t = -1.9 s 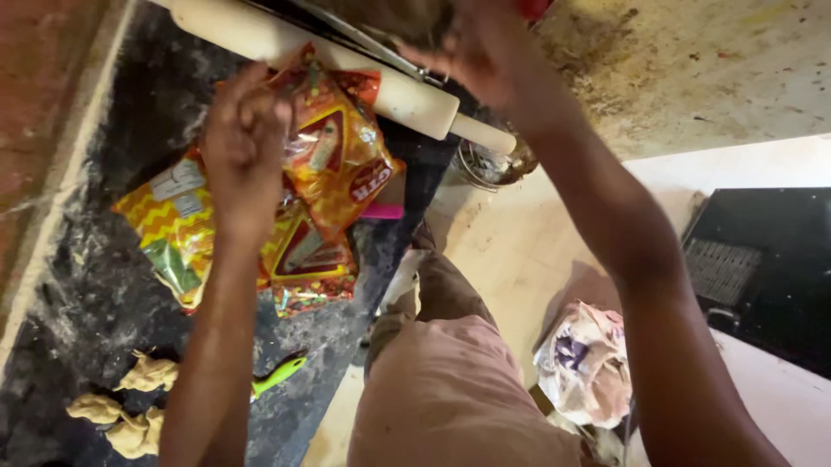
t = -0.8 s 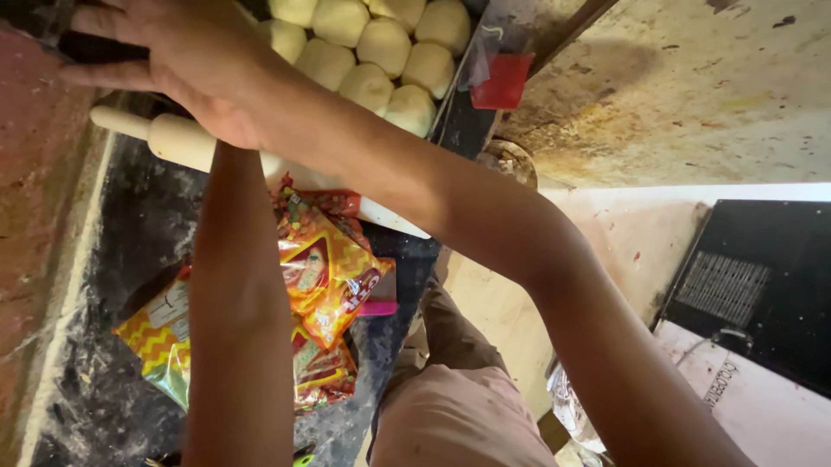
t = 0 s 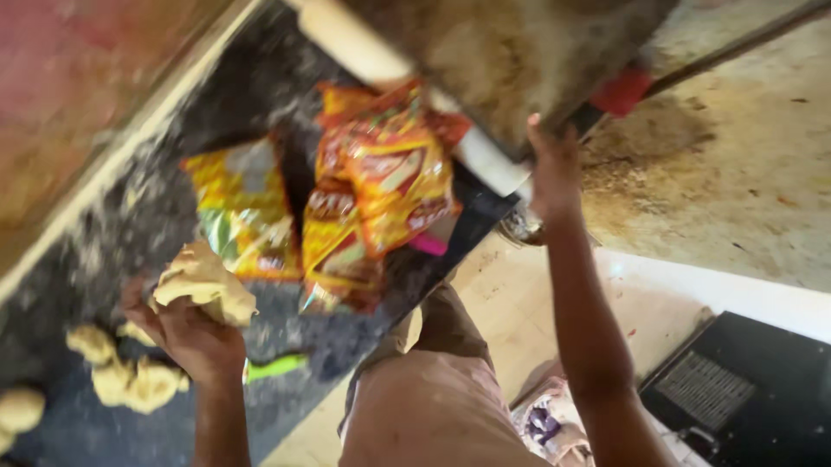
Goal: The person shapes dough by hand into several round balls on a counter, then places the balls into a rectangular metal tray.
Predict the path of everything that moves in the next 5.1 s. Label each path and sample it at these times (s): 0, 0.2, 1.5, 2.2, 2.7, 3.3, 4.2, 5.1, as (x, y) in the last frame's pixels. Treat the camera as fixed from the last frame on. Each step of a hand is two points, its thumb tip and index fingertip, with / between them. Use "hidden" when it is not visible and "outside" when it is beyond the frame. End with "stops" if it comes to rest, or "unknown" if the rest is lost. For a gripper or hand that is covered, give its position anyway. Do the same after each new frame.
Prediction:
metal tray cover: (519, 58) outside stops
large dough lump: (205, 285) (231, 311) (296, 334) (226, 357) (212, 360) (177, 327) (199, 284) (163, 345)
left hand: (181, 295)/(147, 278) (213, 318)/(164, 292) (312, 346)/(277, 327) (249, 373)/(232, 346) (224, 353)/(222, 341) (180, 332)/(170, 315) (191, 299)/(192, 269) (184, 361)/(155, 329)
right hand: (540, 117)/(557, 100) (535, 135)/(574, 105) (312, 327)/(280, 309) (233, 347)/(210, 332) (213, 361)/(218, 346) (248, 301)/(238, 280) (224, 285)/(194, 245) (181, 356)/(153, 322)

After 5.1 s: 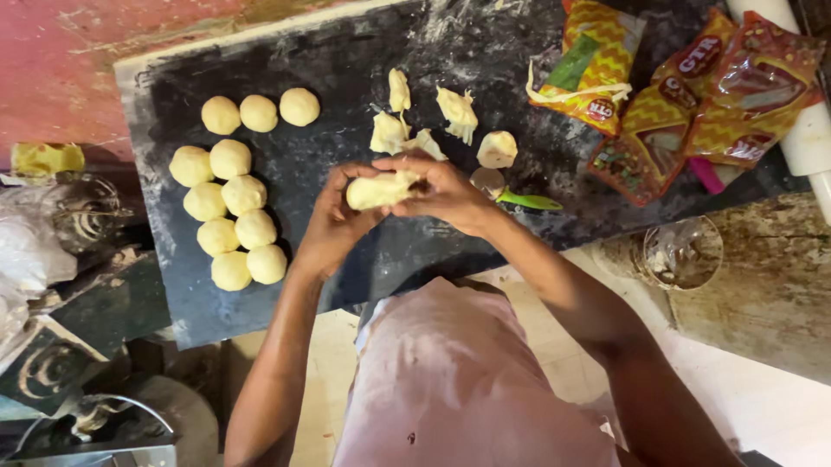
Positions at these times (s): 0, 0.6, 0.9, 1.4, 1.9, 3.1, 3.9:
large dough lump: (382, 189) (360, 198) (331, 204) (329, 211) (347, 109) stops
flat dough piece: (423, 145) (423, 145) (423, 145) (423, 145) (423, 145) (448, 170) (430, 175)
left hand: (382, 216)/(377, 172) (343, 209)/(336, 156) (269, 173)/(328, 148) (243, 187)/(303, 131) (292, 168)/(270, 144) (451, 168)/(450, 154) (447, 191)/(437, 159)
right hand: (394, 209)/(383, 165) (362, 231)/(354, 184) (351, 250)/(336, 219) (311, 216)/(309, 196) (389, 86)/(386, 71) (471, 157)/(464, 139) (449, 166)/(434, 150)

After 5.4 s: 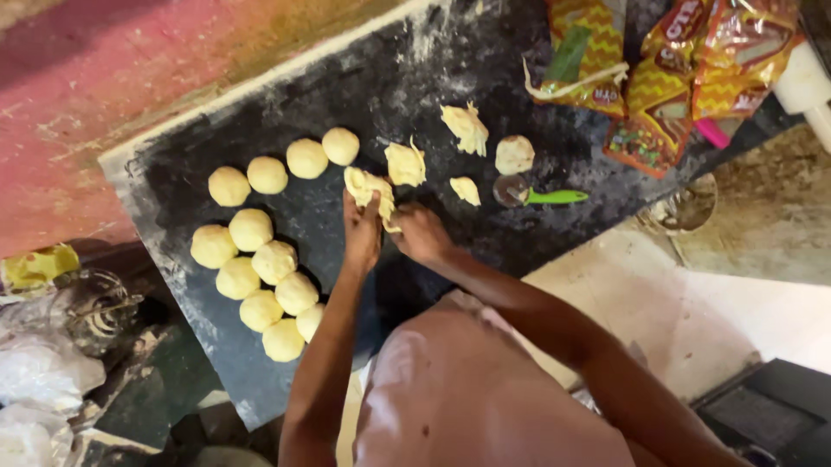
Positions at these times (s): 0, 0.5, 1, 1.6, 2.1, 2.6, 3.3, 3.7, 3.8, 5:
flat dough piece: (374, 197) (387, 223) (360, 218) (400, 231) (374, 268) (349, 271) (314, 203) (316, 193) stops
narrow dough piece: (357, 182) (371, 216) (371, 216) (371, 216) (371, 216) (371, 216) (371, 216) (371, 216) (371, 216) (448, 173)
squarish dough piece: (405, 163) (405, 163) (405, 163) (405, 163) (405, 163) (405, 163) (405, 163) (405, 163) (405, 163) (397, 216)
left hand: (377, 198)/(367, 182) (388, 242)/(393, 206) (360, 231)/(362, 198) (322, 258)/(314, 239) (344, 250)/(388, 231) (257, 272)/(297, 209) (240, 242)/(212, 230) (311, 224)/(293, 198) (327, 220)/(306, 189) (376, 206)/(396, 203)
right hand: (395, 236)/(395, 226) (386, 209)/(393, 155) (389, 243)/(369, 226) (428, 255)/(406, 246) (381, 304)/(365, 266) (341, 288)/(329, 260) (307, 216)/(300, 192) (444, 209)/(443, 196) (470, 190)/(479, 160) (425, 160)/(417, 147)

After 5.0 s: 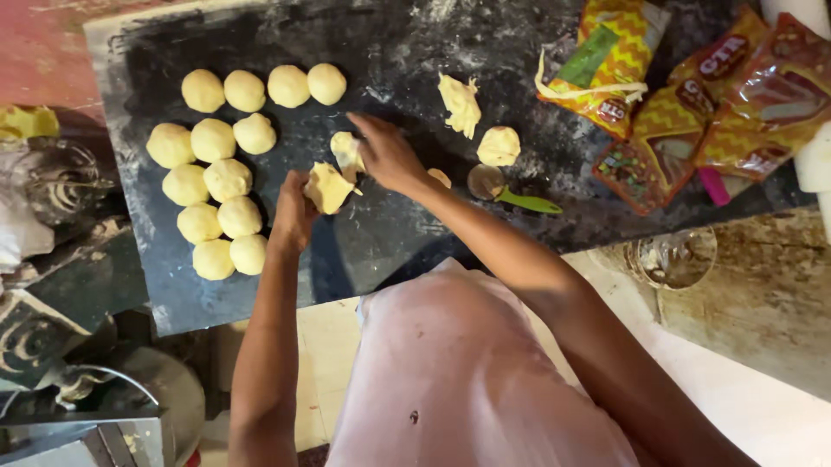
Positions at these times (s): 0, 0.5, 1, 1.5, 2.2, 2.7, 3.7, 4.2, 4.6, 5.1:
narrow dough piece: (347, 153) (343, 180) (365, 202) hidden hidden hidden hidden hidden hidden hidden
squarish dough piece: (327, 188) (311, 182) (318, 187) (397, 169) (414, 162) (408, 153) (442, 149) (418, 129) (427, 146) (401, 169)
left hand: (303, 173)/(327, 174) (314, 178)/(314, 176) (315, 191)/(310, 171) (382, 193)/(376, 126) (393, 161)/(417, 142) (407, 169)/(398, 147) (431, 161)/(432, 114) (417, 134)/(414, 101) (419, 151)/(431, 116) (358, 114)/(407, 135)
right hand: (358, 136)/(355, 120) (353, 187)/(341, 165) (365, 208)/(355, 197) (402, 167)/(393, 116) (430, 176)/(418, 149) (424, 158)/(417, 137) (438, 196)/(447, 154) (434, 204)/(438, 195) (422, 221)/(425, 186) (410, 215)/(408, 190)

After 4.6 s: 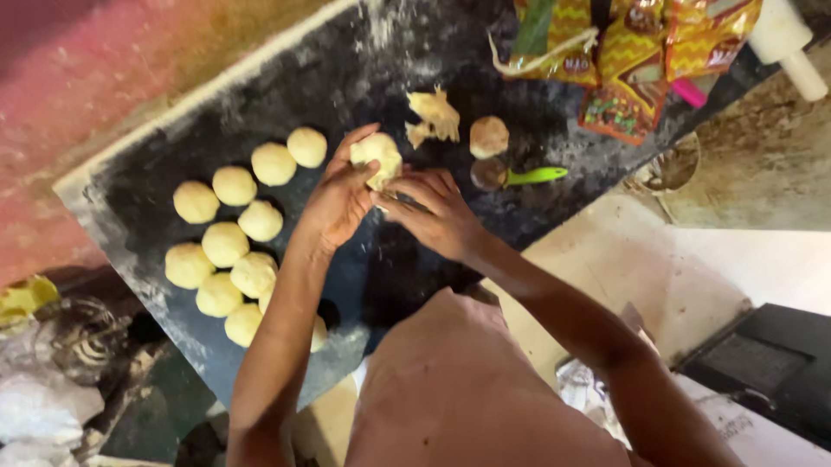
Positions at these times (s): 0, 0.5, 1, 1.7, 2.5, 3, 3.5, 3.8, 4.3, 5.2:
squarish dough piece: (377, 158) (359, 185) (321, 202) (312, 155) stops
round dough piece: (488, 136) (488, 136) (488, 136) (455, 126) (421, 172) (411, 160) (403, 162) (351, 137) (409, 160) (366, 184)
left hand: (373, 166)/(375, 131) (307, 149)/(359, 155) (260, 192)/(311, 135) (296, 221)/(280, 207) (409, 192)/(397, 150) (392, 162)/(403, 142) (406, 181)/(396, 158) (336, 150)/(321, 142) (406, 184)/(388, 149) (311, 169)/(353, 155)
right hand: (398, 229)/(388, 195) (381, 226)/(371, 203) (327, 195)/(324, 180) (441, 105)/(467, 81) (431, 168)/(413, 149) (423, 201)/(412, 143) (417, 176)/(404, 156) (488, 233)/(480, 232) (418, 157)/(408, 134) (380, 210)/(380, 184)

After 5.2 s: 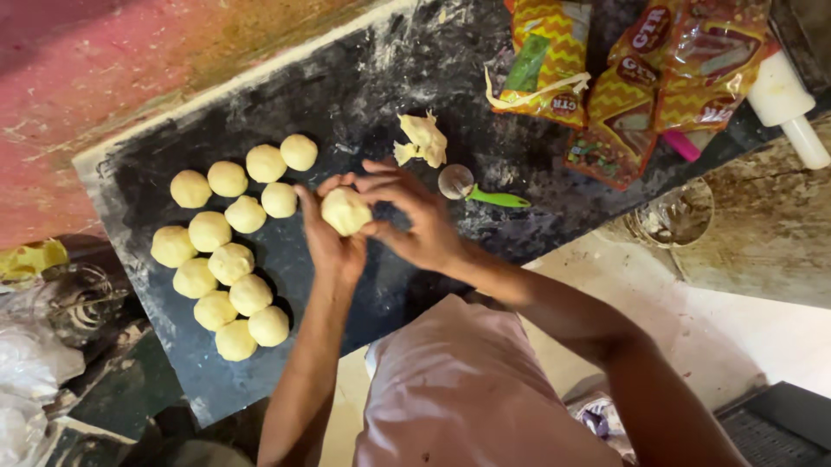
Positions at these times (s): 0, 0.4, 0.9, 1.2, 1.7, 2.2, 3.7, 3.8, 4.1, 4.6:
ragged dough piece: (422, 139) (422, 139) (422, 139) (394, 151) (422, 162) (423, 182) (414, 186) (413, 189) (455, 194) (400, 224)
round dough piece: (345, 210) (346, 220) (330, 192) stops
left hand: (296, 185)/(342, 172) (255, 225)/(311, 161) (271, 221)/(258, 207) (370, 182)/(353, 152) (400, 189)/(396, 145) (399, 213)/(398, 179) (392, 198)/(378, 175) (393, 202)/(378, 176) (405, 213)/(400, 169) (373, 220)/(364, 172)
right hand: (357, 236)/(360, 210) (321, 220)/(326, 203) (407, 140)/(449, 93) (402, 183)/(390, 151) (416, 178)/(406, 153) (415, 203)/(403, 189) (416, 226)/(412, 209) (412, 264)/(409, 220) (424, 196)/(432, 149) (398, 208)/(376, 186)

